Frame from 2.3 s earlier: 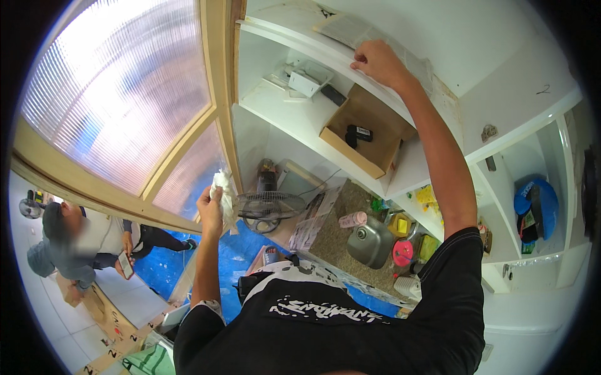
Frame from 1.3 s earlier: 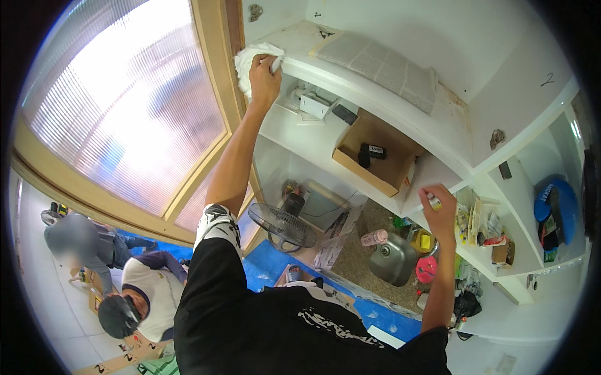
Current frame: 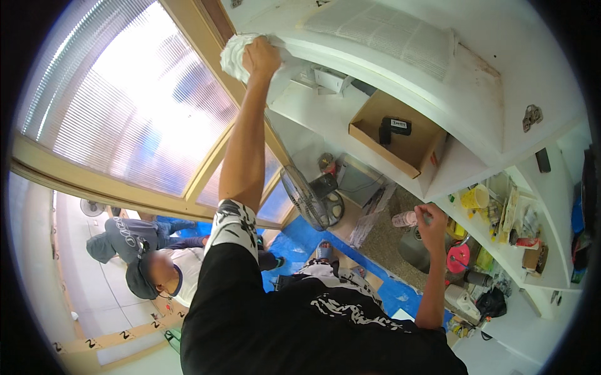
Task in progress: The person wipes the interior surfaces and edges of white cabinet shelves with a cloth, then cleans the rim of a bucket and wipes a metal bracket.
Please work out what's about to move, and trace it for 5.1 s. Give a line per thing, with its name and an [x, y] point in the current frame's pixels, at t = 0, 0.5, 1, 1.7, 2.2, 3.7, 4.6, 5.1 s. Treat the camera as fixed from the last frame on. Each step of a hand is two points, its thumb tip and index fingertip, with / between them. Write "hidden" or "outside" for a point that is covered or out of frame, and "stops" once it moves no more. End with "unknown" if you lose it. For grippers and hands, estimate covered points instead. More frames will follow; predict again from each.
white cloth rag: [237, 56] [278, 62] [233, 53] [239, 51] [254, 53] [263, 73] [243, 47] [331, 73]
left hand: [274, 46]/[275, 44] [294, 50]/[290, 46] [264, 42]/[264, 39] [261, 45]/[264, 35] [261, 46]/[267, 37] [255, 46]/[264, 36] [246, 45]/[252, 34] [360, 86]/[370, 68]
right hand: [419, 211]/[421, 211] [405, 205]/[407, 206] [383, 209]/[384, 208] [362, 209]/[364, 208] [367, 208]/[369, 208] [402, 274]/[404, 275] [396, 262]/[396, 262] [396, 277]/[396, 277]

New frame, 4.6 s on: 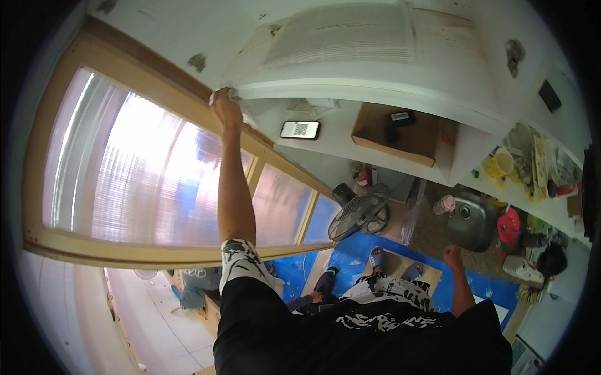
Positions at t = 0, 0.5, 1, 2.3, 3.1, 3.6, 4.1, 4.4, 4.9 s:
white cloth rag: [228, 100] [306, 101] [263, 101] [379, 121] [277, 96] [267, 102] [272, 101] [408, 125] [422, 114]
left hand: [230, 98]/[231, 86] [339, 101]/[339, 80] [304, 103]/[308, 79] [393, 115]/[407, 87] [314, 107]/[317, 79] [308, 106]/[309, 82] [305, 105]/[303, 81] [379, 101]/[379, 77] [421, 103]/[419, 87]
right hand: [446, 253]/[446, 253] [449, 268]/[450, 268] [458, 264]/[458, 265] [460, 266]/[460, 266] [457, 267]/[456, 267] [454, 263]/[454, 263] [458, 261]/[458, 262] stops

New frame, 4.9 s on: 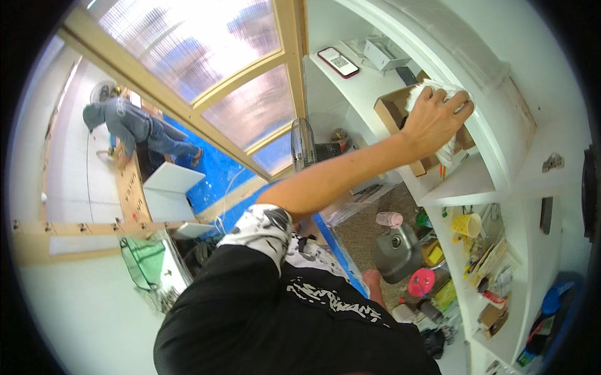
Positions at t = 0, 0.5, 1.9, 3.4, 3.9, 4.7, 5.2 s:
white cloth rag: [438, 117] [430, 108] [321, 14] [363, 53] [363, 29] [380, 52] [374, 64]
left hand: [443, 109]/[451, 97] [457, 128]/[465, 115] [340, 25]/[356, 12] [377, 41]/[392, 31] [370, 44]/[386, 31] [398, 77]/[424, 68] [370, 53]/[392, 38]
right hand: [366, 270]/[367, 272] [370, 265]/[371, 267] [364, 270]/[364, 272] [358, 269]/[358, 269] [355, 270]/[355, 271] [349, 279]/[349, 280] [349, 269]/[349, 269]

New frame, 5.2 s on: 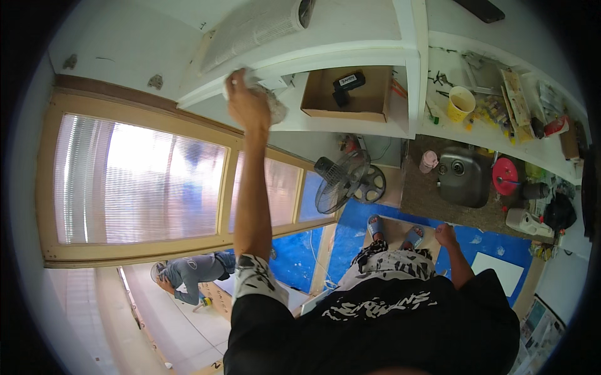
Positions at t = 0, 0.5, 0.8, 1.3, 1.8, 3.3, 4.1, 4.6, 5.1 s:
white cloth rag: [263, 97] [271, 102] [235, 90] [239, 102] [222, 97] [229, 95] [317, 69] [351, 78] [312, 82]
left hand: [253, 94]/[248, 71] [250, 95]/[245, 71] [254, 95]/[249, 71] [253, 94]/[250, 70] [248, 95]/[243, 74] [263, 96]/[256, 72] [367, 77]/[368, 47] [386, 71]/[396, 44] [326, 73]/[330, 46]
right hand: [437, 233]/[438, 234] [436, 234]/[438, 234] [438, 232]/[440, 233] [435, 230]/[436, 230] [438, 239]/[438, 241] [436, 238]/[436, 240] [437, 248]/[436, 248] [440, 248]/[440, 248] [442, 240]/[442, 241]

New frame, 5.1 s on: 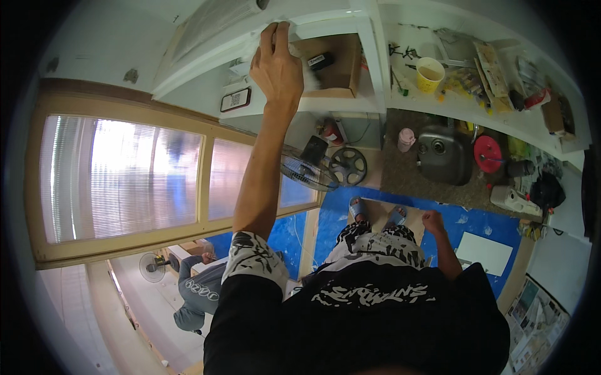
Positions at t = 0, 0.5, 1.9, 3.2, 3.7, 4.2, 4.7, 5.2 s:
white cloth rag: [272, 58] [243, 58] [348, 188] [408, 201] [346, 208] [370, 204] [352, 211] [363, 213]
left hand: [286, 49]/[288, 23] [258, 58]/[258, 32] [343, 184]/[341, 169] [347, 320]/[347, 321] [405, 306]/[405, 307] [431, 308]/[432, 310] [431, 306]/[435, 309] [419, 323]/[422, 325]
right hand: [424, 216]/[425, 218] [436, 225]/[437, 224] [403, 217]/[404, 219] [406, 201]/[407, 199] [349, 205]/[347, 200] [368, 200]/[365, 195] [353, 205]/[351, 201] [364, 207]/[362, 202]

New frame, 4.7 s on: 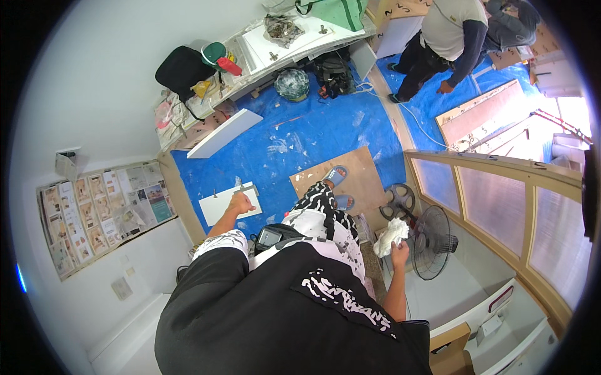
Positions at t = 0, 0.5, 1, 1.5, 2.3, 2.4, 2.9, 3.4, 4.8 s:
white cloth rag: [391, 236] [381, 241] [379, 239] [371, 243] [386, 229] [382, 234] [387, 229] [385, 232] [379, 245]
left hand: [255, 209]/[248, 208] [246, 183]/[241, 184] [341, 143]/[335, 139] [544, 299]/[550, 285] unknown
right hand: [392, 243]/[396, 247] [383, 250]/[387, 253] [375, 247]/[379, 249] [368, 249]/[370, 252] [382, 239]/[384, 239] [379, 241]/[382, 243] [383, 238]/[386, 241] [380, 238]/[383, 243] [377, 252]/[380, 257]

